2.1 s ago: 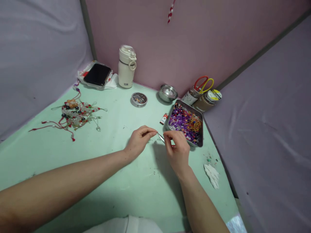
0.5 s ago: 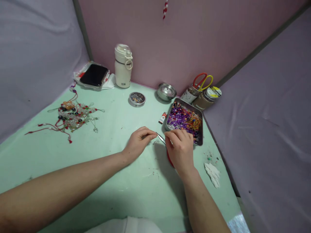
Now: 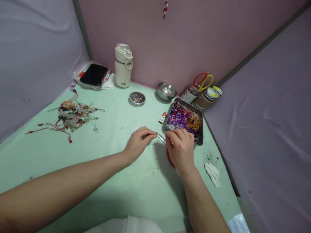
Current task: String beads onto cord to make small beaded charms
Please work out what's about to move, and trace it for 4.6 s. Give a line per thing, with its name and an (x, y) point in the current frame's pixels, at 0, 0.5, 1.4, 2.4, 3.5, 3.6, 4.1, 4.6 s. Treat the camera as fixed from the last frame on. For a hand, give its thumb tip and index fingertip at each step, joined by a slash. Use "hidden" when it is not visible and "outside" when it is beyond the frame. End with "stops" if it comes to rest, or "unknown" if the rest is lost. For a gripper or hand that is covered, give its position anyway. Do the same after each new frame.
left hand: (156, 135)/(158, 136) (157, 135)/(158, 137) (157, 135)/(158, 137) (158, 137)/(160, 138) (158, 138)/(158, 135) (158, 137)/(156, 132) (157, 134)/(157, 135) (154, 128)/(153, 132)
right hand: (169, 135)/(165, 136) (169, 135)/(165, 135) (168, 136)/(164, 137) (163, 137)/(161, 139) (160, 137)/(158, 137) (160, 137)/(158, 137) (160, 136)/(157, 136) (160, 137)/(159, 132)

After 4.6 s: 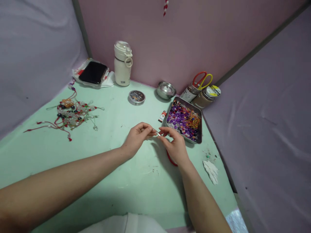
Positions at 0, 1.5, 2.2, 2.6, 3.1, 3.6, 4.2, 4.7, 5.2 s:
left hand: (154, 126)/(152, 130) (149, 127)/(147, 130) (152, 126)/(150, 130) (155, 132)/(156, 126) (154, 129)/(153, 131) (156, 134)/(156, 135) stops
right hand: (159, 136)/(159, 130) (168, 128)/(167, 131) (166, 128)/(166, 129) (160, 132)/(162, 129) (160, 132)/(161, 132) (159, 132)/(158, 133) (157, 134)/(161, 131) (155, 134)/(155, 136) (155, 134)/(156, 136)

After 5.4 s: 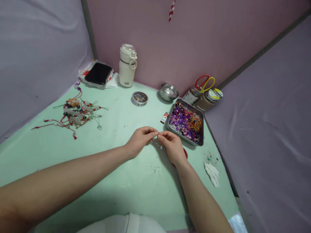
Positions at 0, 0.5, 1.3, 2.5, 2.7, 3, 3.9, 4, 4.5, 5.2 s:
left hand: (159, 133)/(158, 134) (158, 132)/(158, 133) (155, 122)/(153, 124) (160, 129)/(158, 131) (160, 129)/(158, 130) (155, 121)/(152, 124) (159, 128)/(157, 128) (160, 130)/(157, 126) (161, 135)/(158, 131) (160, 134)/(159, 134)
right hand: (157, 136)/(158, 137) (156, 138)/(156, 138) (154, 141)/(155, 139) (158, 135)/(158, 134) (161, 134)/(160, 136) (165, 131)/(166, 134) (162, 133)/(163, 135) (162, 133)/(162, 135) stops

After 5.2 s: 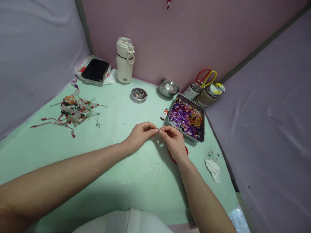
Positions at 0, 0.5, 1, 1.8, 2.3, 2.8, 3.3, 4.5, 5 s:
thin green cord with clear beads: (159, 132) (159, 132) (159, 134) (157, 138) (154, 137) (154, 137) (154, 137) (150, 137) (150, 138)
right hand: (160, 131)/(160, 132) (160, 130)/(161, 132) (162, 130)/(162, 132) (187, 119)/(186, 121) (177, 116)/(175, 117) (176, 122)/(172, 124) (180, 118)/(177, 118) (163, 125)/(162, 123) (165, 124)/(163, 123)

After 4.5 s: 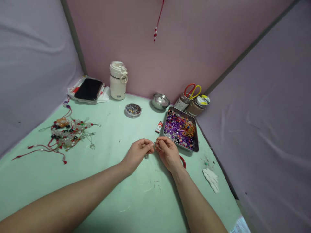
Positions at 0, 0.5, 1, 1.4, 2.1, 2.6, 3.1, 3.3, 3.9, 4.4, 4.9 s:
right hand: (160, 140)/(159, 139) (161, 140)/(160, 138) (160, 140)/(159, 139) (157, 142)/(155, 140) (179, 131)/(179, 131) (174, 133)/(172, 135) (171, 134)/(169, 137) (171, 134)/(170, 137) (172, 133)/(172, 135) (164, 142)/(164, 140) (163, 144)/(163, 142)

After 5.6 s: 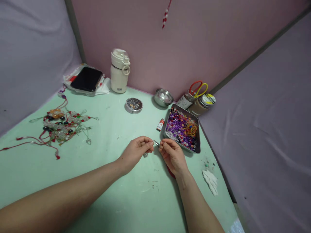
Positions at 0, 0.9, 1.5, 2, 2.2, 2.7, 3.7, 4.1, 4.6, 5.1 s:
thin green cord with clear beads: (146, 154) (146, 154) (147, 154) (148, 155) (148, 154) (153, 152) (159, 149) (159, 152) (154, 151) (151, 154)
left hand: (155, 141)/(154, 145) (155, 142)/(153, 145) (155, 143)/(154, 145) (156, 144)/(155, 146) (156, 145)/(155, 146) (156, 147)/(156, 149) (158, 148)/(161, 150) (159, 152)/(161, 155) (157, 146)/(157, 150) (157, 145)/(156, 150)
right hand: (163, 143)/(164, 140) (163, 144)/(163, 141) (163, 144)/(163, 140) (161, 145)/(162, 142) (158, 147)/(159, 144) (160, 146)/(158, 145) (163, 146)/(161, 149) (162, 145)/(161, 149) (161, 145)/(160, 146) (182, 131)/(179, 133)

